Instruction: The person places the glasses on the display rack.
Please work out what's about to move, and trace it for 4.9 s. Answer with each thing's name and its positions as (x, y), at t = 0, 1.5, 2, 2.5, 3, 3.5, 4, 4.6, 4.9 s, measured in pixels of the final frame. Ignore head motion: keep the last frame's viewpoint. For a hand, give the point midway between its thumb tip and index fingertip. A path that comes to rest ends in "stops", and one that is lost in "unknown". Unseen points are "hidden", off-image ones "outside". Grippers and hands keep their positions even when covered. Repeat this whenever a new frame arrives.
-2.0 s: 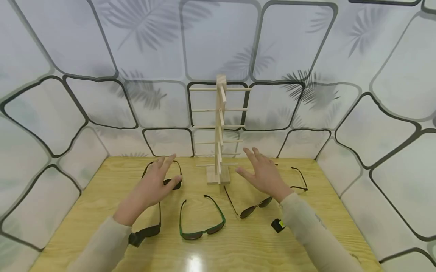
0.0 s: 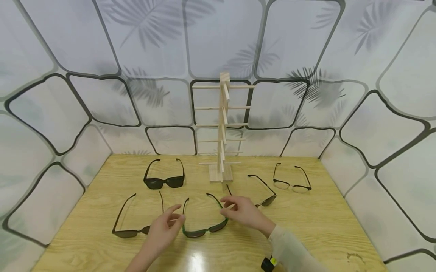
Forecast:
green-framed sunglasses: (206, 230) (205, 227) (205, 219) (207, 209) (211, 199) (216, 189) (219, 180) (221, 174) (222, 173)
left hand: (184, 210) (187, 218) (186, 208) (187, 196) (192, 187) (197, 178) (200, 171) (203, 166) (204, 165)
right hand: (220, 205) (218, 211) (218, 201) (222, 193) (228, 185) (233, 177) (235, 170) (237, 165) (237, 164)

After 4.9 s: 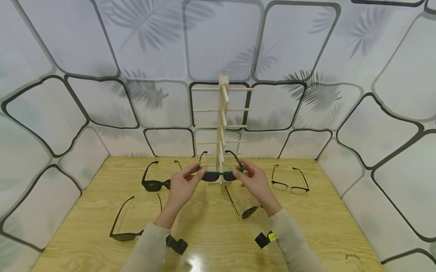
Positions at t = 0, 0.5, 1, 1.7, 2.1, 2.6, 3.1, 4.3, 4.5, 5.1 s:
left hand: (203, 166) (204, 164) (204, 163) (204, 163) (204, 164) (202, 165) (203, 182) (236, 211) (238, 211) (241, 212)
right hand: (236, 165) (237, 164) (236, 162) (236, 163) (236, 163) (238, 164) (248, 171) (269, 185) (270, 186) (268, 191)

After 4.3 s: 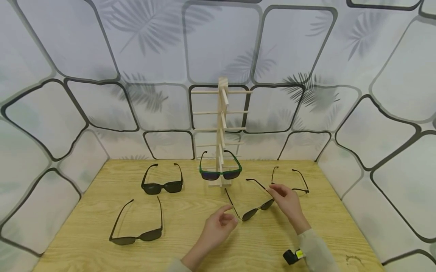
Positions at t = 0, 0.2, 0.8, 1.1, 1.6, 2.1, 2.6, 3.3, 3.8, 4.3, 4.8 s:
metal-framed aviator sunglasses: (259, 209) (259, 209) (259, 208) (259, 208) (259, 210) (263, 206) (270, 199) (262, 188) (246, 181) (234, 174) (228, 170)
left hand: (236, 213) (238, 214) (241, 214) (242, 213) (241, 212) (243, 203) (248, 194) (237, 183) (220, 176) (210, 169) (206, 164)
right hand: (269, 187) (270, 188) (268, 193) (268, 193) (269, 195) (276, 192) (287, 186) (279, 175) (263, 167) (251, 161) (246, 157)

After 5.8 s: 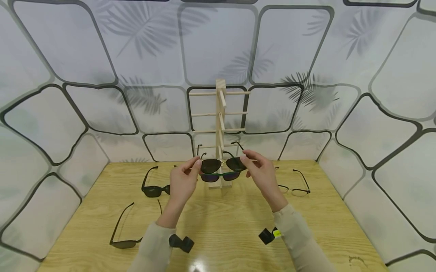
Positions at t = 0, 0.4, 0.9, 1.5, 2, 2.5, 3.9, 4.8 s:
left hand: (201, 158) (200, 157) (200, 157) (200, 157) (200, 157) (200, 157) (156, 192) (114, 214)
right hand: (242, 154) (240, 154) (239, 155) (239, 156) (238, 156) (239, 156) (224, 185) (180, 219)

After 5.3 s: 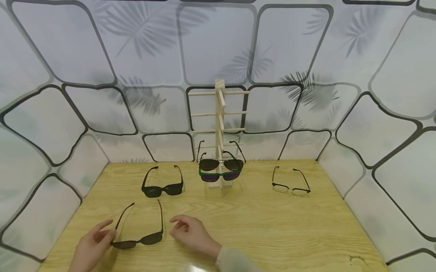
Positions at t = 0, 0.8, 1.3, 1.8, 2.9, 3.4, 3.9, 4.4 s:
slim black sunglasses: (138, 242) (138, 241) (137, 242) (139, 236) (154, 215) (165, 203) (180, 192) (191, 184)
left hand: (115, 222) (116, 226) (114, 227) (114, 221) (125, 199) (136, 189) (150, 175) (162, 167)
right hand: (170, 226) (161, 230) (161, 227) (164, 220) (177, 196) (189, 183) (204, 172) (219, 165)

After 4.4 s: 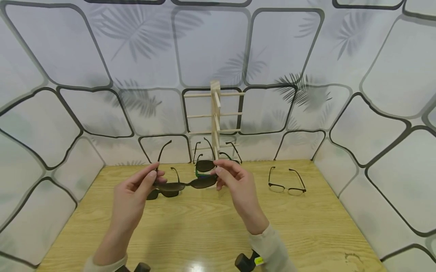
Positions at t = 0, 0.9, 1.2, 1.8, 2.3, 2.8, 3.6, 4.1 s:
slim black sunglasses: (187, 184) (207, 172) (212, 166) (215, 159) (217, 151) (219, 148) stops
left hand: (158, 168) (181, 157) (184, 153) (189, 149) (193, 141) (196, 139) stops
right hand: (215, 166) (235, 156) (237, 153) (240, 145) (242, 140) (242, 137) stops

